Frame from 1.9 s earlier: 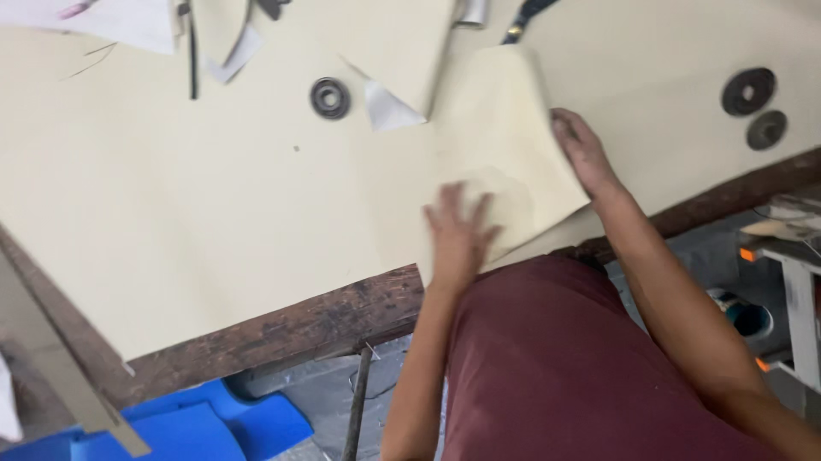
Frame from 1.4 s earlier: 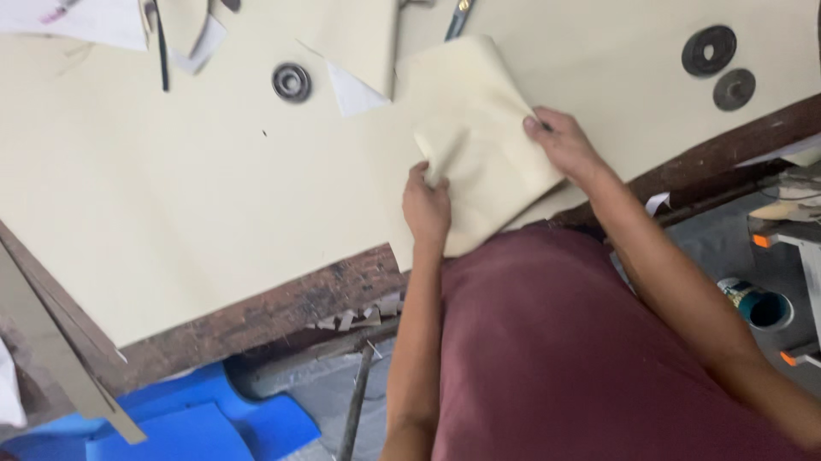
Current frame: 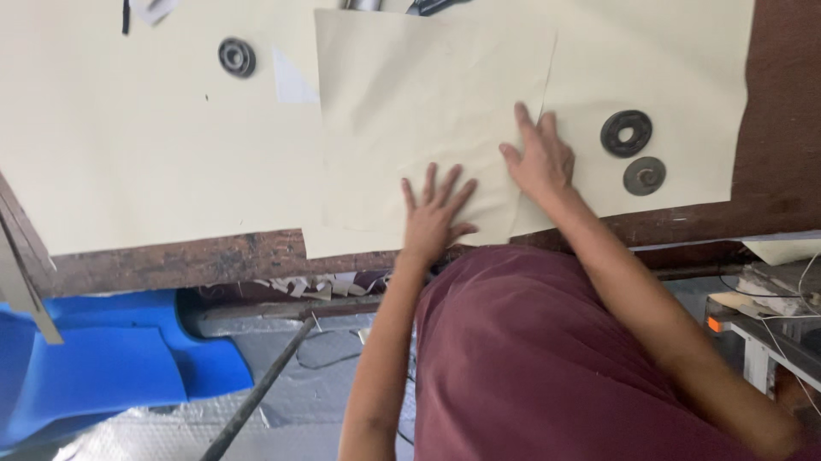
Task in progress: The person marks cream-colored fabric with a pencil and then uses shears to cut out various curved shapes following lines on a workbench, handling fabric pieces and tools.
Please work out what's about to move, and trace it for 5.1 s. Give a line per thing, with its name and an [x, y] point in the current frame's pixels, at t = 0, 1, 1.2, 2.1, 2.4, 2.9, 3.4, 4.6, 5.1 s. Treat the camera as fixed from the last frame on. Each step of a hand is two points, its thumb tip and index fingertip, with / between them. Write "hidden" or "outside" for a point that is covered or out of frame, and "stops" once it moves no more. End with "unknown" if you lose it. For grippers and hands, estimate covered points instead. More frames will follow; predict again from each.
smaller cream fabric piece: [430, 125] [393, 113] [382, 97] [401, 133] stops
large cream fabric piece: [293, 58] [293, 58] [293, 58] [293, 58] [293, 58] [293, 58] [293, 58] [35, 130] [89, 139]
left hand: [477, 223]/[474, 174] [392, 184]/[417, 126] [363, 160]/[391, 120] [303, 150]/[286, 134] [292, 176]/[270, 158] [284, 171]/[271, 153] [250, 63]/[227, 43] outside outside
right hand: [502, 151]/[521, 102] [457, 216]/[460, 173] [467, 149]/[469, 107] [469, 173]/[464, 153] [417, 282]/[405, 265] [383, 291]/[374, 269] [378, 302]/[373, 276] [259, 179]/[287, 123] [230, 163]/[258, 134]

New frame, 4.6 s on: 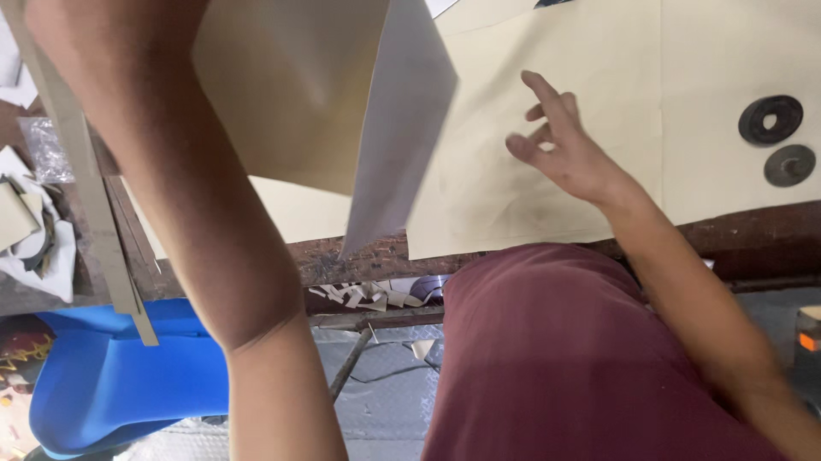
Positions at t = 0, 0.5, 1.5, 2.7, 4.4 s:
large cream fabric piece: [333, 102] [263, 141] [135, 111] stops
left hand: outside [83, 105]/[7, 73] [261, 147]/[236, 136] outside [337, 166]/[330, 152]
right hand: [509, 145]/[527, 82] [440, 141]/[448, 111] [461, 139]/[466, 103] [465, 130]/[477, 106] unknown

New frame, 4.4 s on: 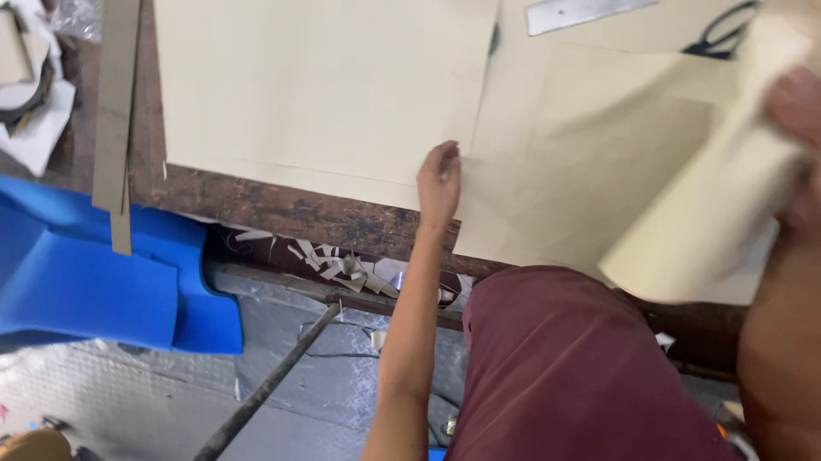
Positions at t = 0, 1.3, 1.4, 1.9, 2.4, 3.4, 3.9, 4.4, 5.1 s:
large cream fabric piece: [321, 83] [321, 83] [321, 83] [321, 83] [321, 83] [321, 83] [321, 83] [329, 64] [323, 80]
cream fabric piece with white backing: hidden [300, 101] [293, 100] [327, 105] [334, 89] [304, 44] [321, 47] [322, 60] [328, 83]
left hand: [451, 158]/[450, 142] [333, 137]/[309, 130] [331, 134]/[306, 127] [261, 97]/[240, 75] [257, 39]/[251, 39] outside [219, 75]/[178, 51] [208, 74]/[189, 61] [210, 75]/[198, 76]

